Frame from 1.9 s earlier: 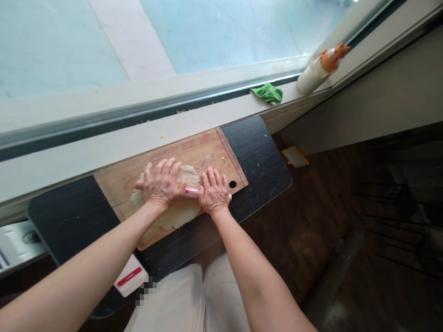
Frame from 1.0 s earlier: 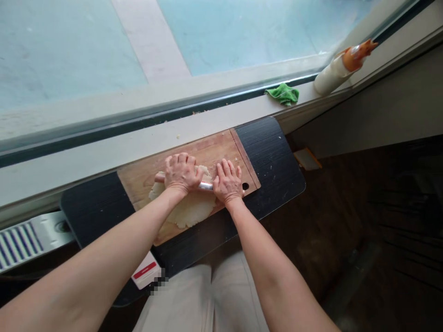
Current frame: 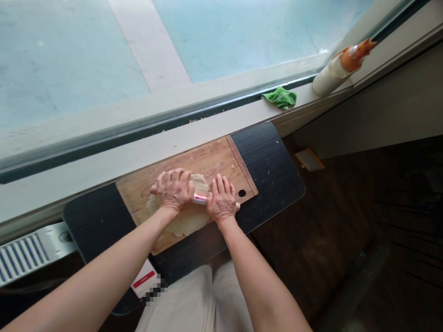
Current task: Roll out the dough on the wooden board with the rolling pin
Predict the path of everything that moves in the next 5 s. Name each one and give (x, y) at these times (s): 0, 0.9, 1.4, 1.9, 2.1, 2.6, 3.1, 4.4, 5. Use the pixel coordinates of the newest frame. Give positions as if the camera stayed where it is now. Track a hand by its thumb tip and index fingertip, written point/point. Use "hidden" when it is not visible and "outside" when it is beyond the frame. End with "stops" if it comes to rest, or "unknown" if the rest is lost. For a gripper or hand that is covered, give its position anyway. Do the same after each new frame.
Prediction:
wooden rolling pin with red label: (197, 198) (196, 191) (195, 197) (196, 189) (195, 197) (200, 188) (198, 182) (200, 184) (200, 185)
left hand: (192, 180)/(193, 173) (192, 169)/(192, 166) (188, 178)/(187, 171) (191, 166)/(190, 163) (188, 175)/(186, 168) (195, 180)/(196, 173) (192, 166)/(188, 154) (195, 174)/(193, 160) (195, 175)/(192, 162)
right hand: (209, 192)/(213, 177) (208, 186)/(211, 173) (205, 197)/(208, 182) (208, 187)/(212, 173) (203, 201)/(205, 186) (215, 178)/(218, 166) (216, 168)/(218, 156) (212, 176)/(214, 163) (212, 178)/(213, 165)

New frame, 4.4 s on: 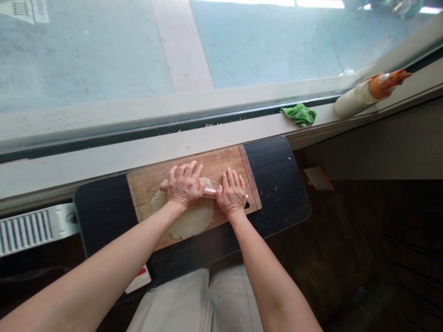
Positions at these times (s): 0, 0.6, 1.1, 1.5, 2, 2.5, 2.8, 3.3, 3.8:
wooden rolling pin with red label: (206, 191) (206, 192) (206, 190) (206, 187) (206, 186) (199, 215) (178, 214) (185, 219) (186, 216)
left hand: (203, 180)/(203, 165) (203, 181)/(202, 167) (204, 179)/(203, 165) (204, 174)/(203, 160) (206, 175)/(205, 161) (188, 222)/(193, 208) (171, 224)/(173, 213) (169, 207)/(162, 195) (172, 216)/(164, 204)
right hand: (219, 185)/(223, 171) (219, 186)/(222, 173) (219, 183)/(221, 170) (219, 177)/(221, 165) (220, 179)/(221, 166) (219, 216)/(214, 205) (198, 200)/(190, 193) (183, 193)/(176, 183) (178, 198)/(167, 185)

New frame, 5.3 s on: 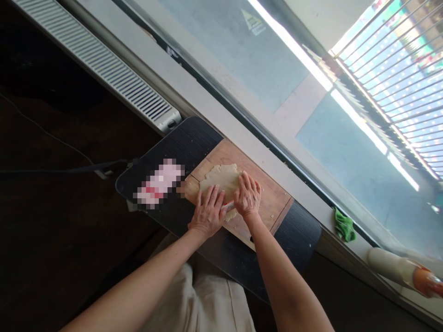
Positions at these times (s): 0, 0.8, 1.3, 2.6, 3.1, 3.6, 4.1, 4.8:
wooden rolling pin with red label: (228, 207) (229, 206) (232, 208) (223, 195) stops
left hand: (225, 207)/(225, 192) (229, 209)/(228, 192) (232, 216)/(233, 198) (221, 179)/(224, 166) (218, 186)/(222, 172) (220, 180)/(219, 165) (219, 184)/(221, 169) (219, 185)/(223, 171)
right hand: (238, 189)/(239, 176) (239, 189)/(238, 175) (244, 196)/(244, 183) (233, 188)/(234, 178) (230, 194)/(234, 181) stops

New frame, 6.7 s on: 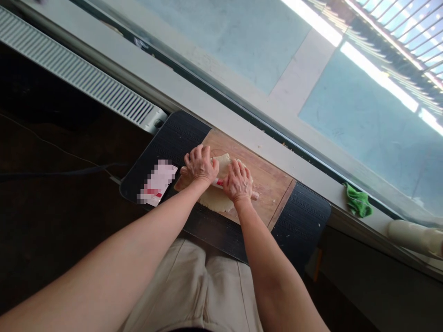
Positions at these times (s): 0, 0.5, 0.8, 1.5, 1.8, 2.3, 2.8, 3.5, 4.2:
left hand: (215, 161)/(211, 148) (214, 161)/(211, 149) (213, 169)/(212, 156) (216, 177)/(216, 162) (221, 168)/(224, 157) (218, 171)/(220, 159) (218, 172)/(220, 159) (219, 165)/(221, 154) (217, 174)/(220, 160)
right hand: (227, 178)/(228, 165) (226, 178)/(227, 166) (225, 184)/(228, 171) (227, 189)/(228, 177) (233, 174)/(235, 163) (231, 181)/(232, 169) (238, 181)/(238, 170) (242, 173)/(244, 161) (241, 181)/(242, 169)

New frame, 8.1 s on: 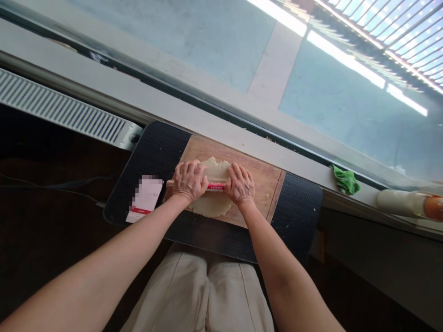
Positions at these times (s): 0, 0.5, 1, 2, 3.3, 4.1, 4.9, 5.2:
wooden rolling pin with red label: (212, 186) (211, 186) (208, 186) (216, 183) (218, 176) (217, 177) (212, 183) (219, 175)
left hand: (206, 178)/(208, 166) (205, 175)/(208, 162) (202, 177)/(204, 165) (220, 165)/(223, 152) (227, 169)/(235, 163) (227, 173)/(232, 165) (220, 186)/(227, 173) (233, 171)/(237, 162)
right hand: (229, 180)/(228, 168) (229, 178)/(230, 165) (237, 182)/(238, 170) (239, 189)/(243, 178) (239, 182)/(246, 172) (237, 184)/(245, 175) (230, 192)/(239, 184) (240, 180)/(250, 172)

